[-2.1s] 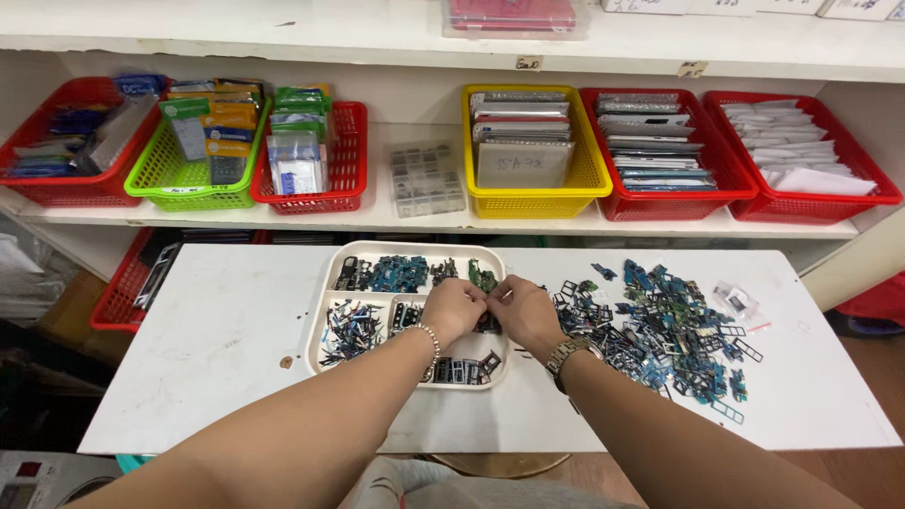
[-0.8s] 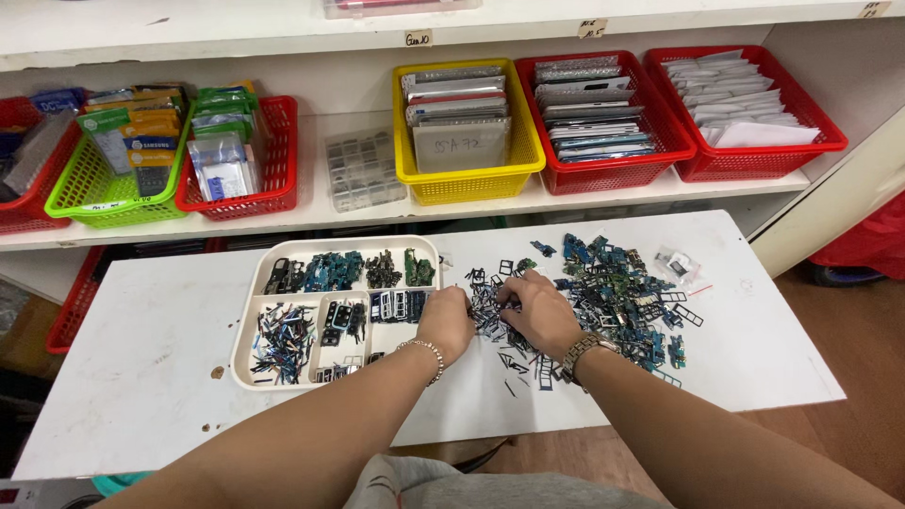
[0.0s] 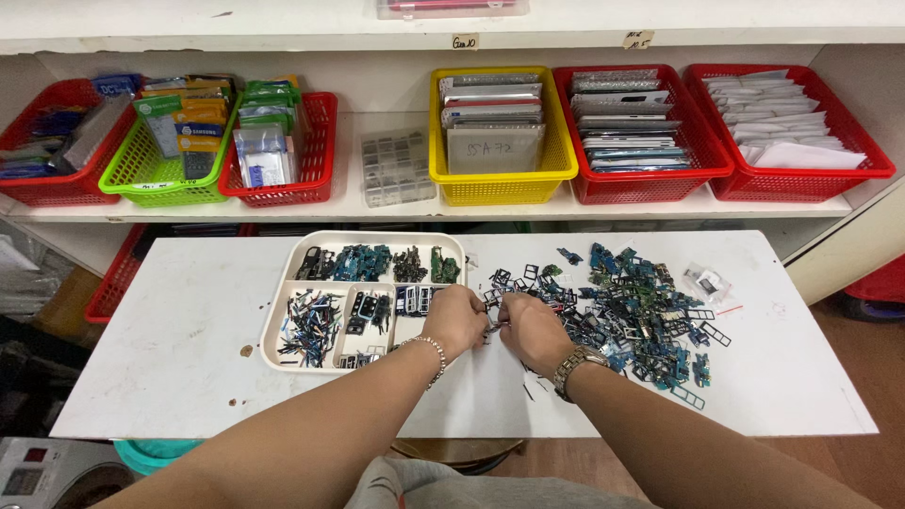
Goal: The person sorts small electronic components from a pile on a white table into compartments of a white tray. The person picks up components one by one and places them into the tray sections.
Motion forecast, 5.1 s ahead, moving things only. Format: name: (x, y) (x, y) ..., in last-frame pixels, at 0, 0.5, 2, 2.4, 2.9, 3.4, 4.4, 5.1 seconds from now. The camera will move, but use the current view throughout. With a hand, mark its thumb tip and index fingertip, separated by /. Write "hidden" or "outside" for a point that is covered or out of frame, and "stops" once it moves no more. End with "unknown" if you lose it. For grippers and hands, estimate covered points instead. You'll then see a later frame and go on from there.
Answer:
thin pinkish button strip: (493, 328) (498, 305) (328, 316) (311, 304) hidden hidden hidden hidden
left hand: (481, 319)/(483, 321) (491, 295)/(504, 298) (321, 313)/(323, 316) (293, 321)/(293, 320) (409, 303)/(407, 311) (451, 317)/(455, 327) (466, 333)/(470, 330) (471, 342)/(474, 331)
right hand: (506, 329)/(506, 319) (525, 298)/(512, 296) (333, 307)/(330, 307) (319, 308)/(312, 304) (423, 292)/(427, 302) (467, 408)/(467, 394) (488, 338)/(494, 337) (497, 330)/(496, 320)

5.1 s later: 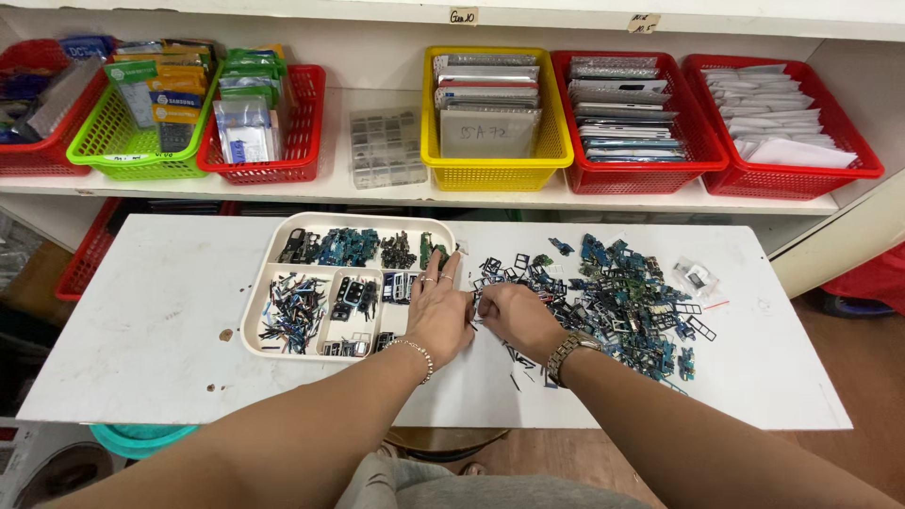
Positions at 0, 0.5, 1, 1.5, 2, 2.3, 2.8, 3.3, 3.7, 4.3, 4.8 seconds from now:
tiny thin button strip: (477, 300) (477, 294) (478, 287) (380, 275) (291, 292) hidden hidden hidden hidden hidden hidden
black SIM tray frame: hidden hidden hidden hidden hidden hidden (451, 302) (464, 308) (414, 284) (379, 283) hidden
left hand: (462, 335)/(465, 325) (467, 313)/(462, 308) (473, 287)/(475, 290) (374, 279)/(377, 276) (284, 293)/(287, 300) (297, 299)/(292, 291) (421, 289)/(422, 289) (447, 308)/(446, 311) (398, 287)/(397, 289) (364, 286)/(371, 283) (429, 275)/(428, 273)
right hand: (490, 323)/(489, 313) (495, 319)/(502, 315) (481, 287)/(490, 299) (384, 277)/(386, 288) (292, 289)/(297, 302) (307, 294)/(320, 297) (458, 297)/(459, 283) (472, 312)/(474, 306) (427, 287)/(432, 284) (383, 294)/(396, 295) (438, 273)/(452, 286)

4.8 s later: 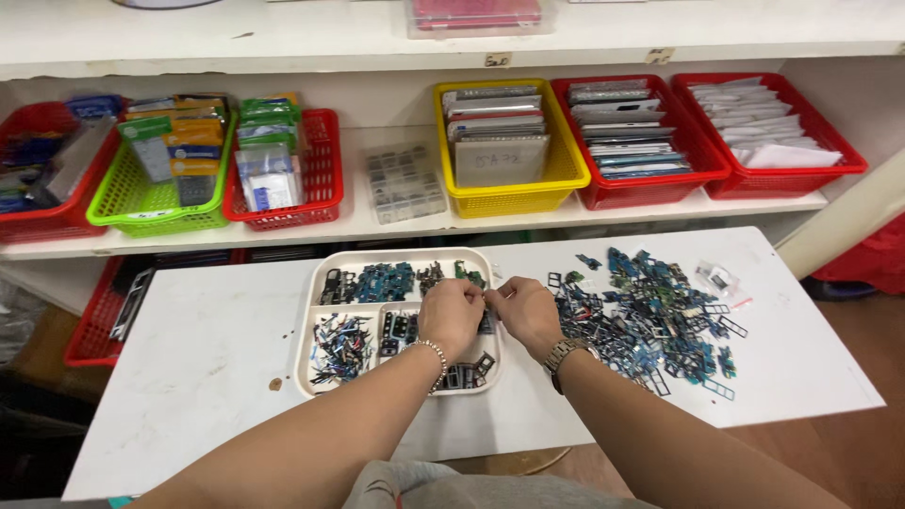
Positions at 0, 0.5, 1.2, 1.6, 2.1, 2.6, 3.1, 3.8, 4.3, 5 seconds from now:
dark SIM tray with silver edge: hidden hidden hidden (564, 304) (546, 306) (449, 303) (358, 326) (435, 305) (464, 315) hidden
left hand: (481, 297)/(478, 295) (560, 318)/(556, 307) (556, 316)/(546, 313) (556, 304)/(555, 309) (540, 292)/(539, 294) (442, 296)/(441, 298) (340, 320)/(342, 326) (428, 303)/(429, 304) (450, 357)/(446, 311) (515, 308)/(517, 303)
right hand: (488, 294)/(500, 306) (594, 310)/(602, 301) (589, 292)/(592, 293) (576, 297)/(576, 296) (559, 311)/(560, 310) (463, 308)/(462, 313) (369, 328)/(375, 327) (445, 297)/(447, 294) (479, 313)/(490, 297) (540, 296)/(542, 299)

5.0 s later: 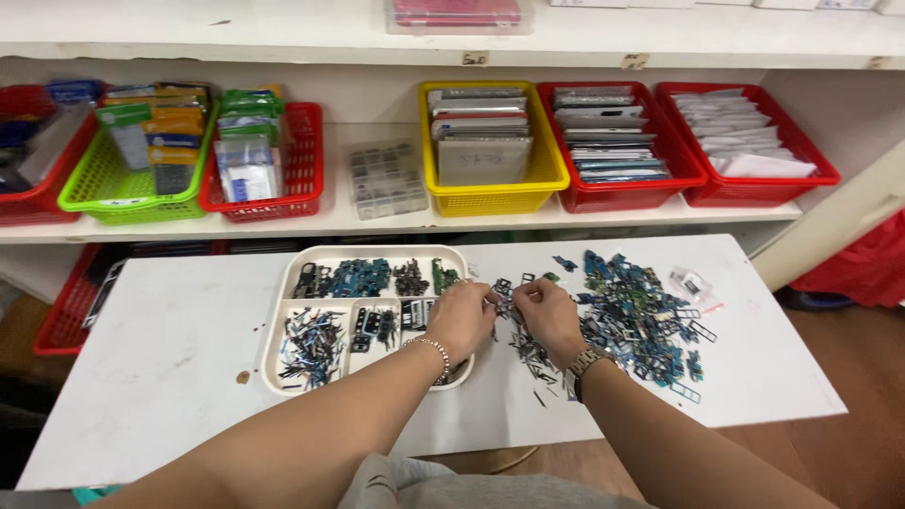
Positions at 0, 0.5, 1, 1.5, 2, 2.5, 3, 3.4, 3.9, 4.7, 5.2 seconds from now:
dark SIM tray frame: hidden hidden hidden (577, 317) (561, 314) (568, 307) (536, 302) (466, 303) (435, 306) hidden hidden
left hand: (489, 309)/(492, 304) (575, 341)/(567, 321) (540, 330)/(542, 321) (573, 310)/(571, 308) (555, 309)/(557, 312) (555, 299)/(556, 303) (530, 301)/(528, 304) (461, 312)/(458, 308) (422, 329)/(423, 302) (545, 350)/(547, 345) (568, 369)/(563, 356)
right hand: (515, 297)/(518, 301) (610, 344)/(614, 331) (594, 338)/(600, 320) (592, 313)/(586, 309) (601, 332)/(610, 321) (579, 312)/(584, 309) (543, 301)/(539, 301) (469, 312)/(473, 303) (447, 314)/(449, 306) (581, 349)/(588, 345) (578, 370)/(600, 354)

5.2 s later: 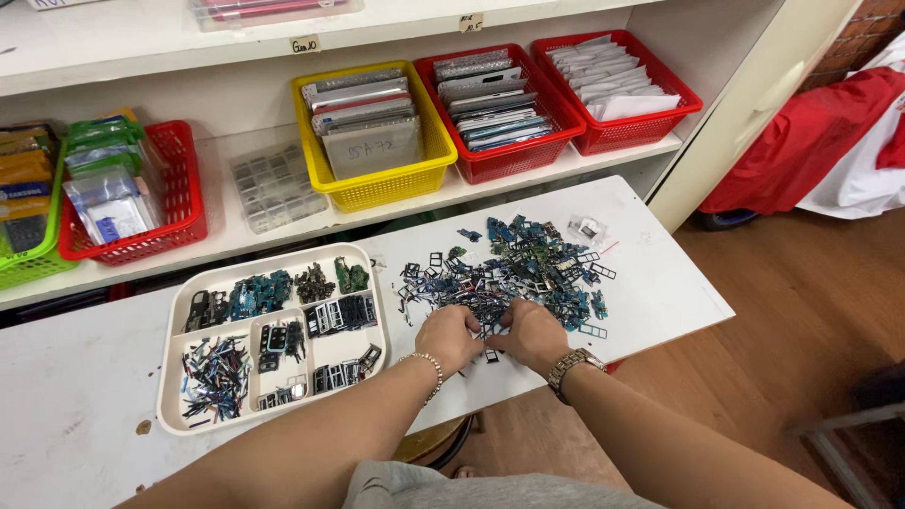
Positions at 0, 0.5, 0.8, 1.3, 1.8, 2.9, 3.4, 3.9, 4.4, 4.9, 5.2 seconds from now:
blue SIM tray: hidden hidden hidden hidden hidden hidden hidden (427, 294) (360, 315) (330, 323) (334, 322)
left hand: (479, 346)/(474, 334) (468, 321)/(465, 317) (464, 317)/(460, 311) (461, 308)/(459, 308) (450, 323)/(445, 319) (442, 329)/(441, 323) (434, 320)/(434, 314) (426, 309)/(429, 301) (348, 321)/(348, 314) (313, 343)/(315, 317) (324, 339)/(323, 316)
right hand: (490, 345)/(510, 324) (479, 330)/(498, 323) (477, 335)/(494, 323) (483, 334)/(498, 322) (481, 339)/(490, 326) (486, 340)/(491, 324) (479, 334)/(485, 316) (431, 300)/(432, 277) (368, 308)/(372, 308) (334, 319)/(339, 303) (335, 314)/(343, 308)

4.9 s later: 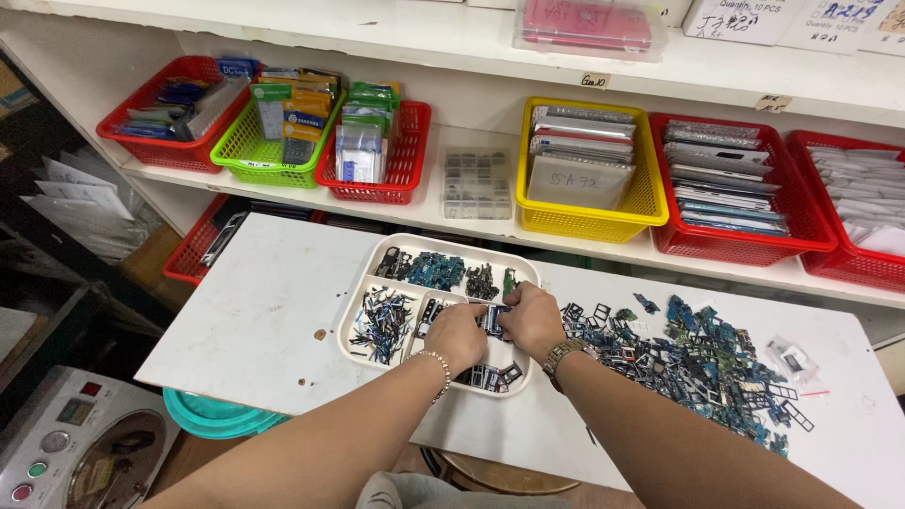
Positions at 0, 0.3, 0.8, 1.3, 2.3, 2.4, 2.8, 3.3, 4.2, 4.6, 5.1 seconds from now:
small silver and black SIM tray: hidden hidden hidden hidden hidden hidden hidden (609, 339) (601, 328) (569, 329) (508, 314)
left hand: (477, 331)/(484, 309) (487, 332)/(490, 311) (516, 336)/(527, 328) (537, 342)/(542, 341) (600, 378)/(591, 358) (602, 376)/(592, 358) (592, 363)/(589, 355) (591, 340)/(588, 336) (591, 329)/(587, 333) (564, 332)/(562, 327) (493, 320)/(501, 315)
right hand: (501, 318)/(508, 306) (505, 315)/(512, 312) (542, 322)/(545, 329) (557, 339)/(556, 346) (637, 366)/(640, 352) (638, 377)/(640, 354) (636, 356)/(637, 350) (628, 327)/(611, 331) (619, 333)/(608, 334) (581, 324)/(576, 329) (515, 312)/(517, 304)

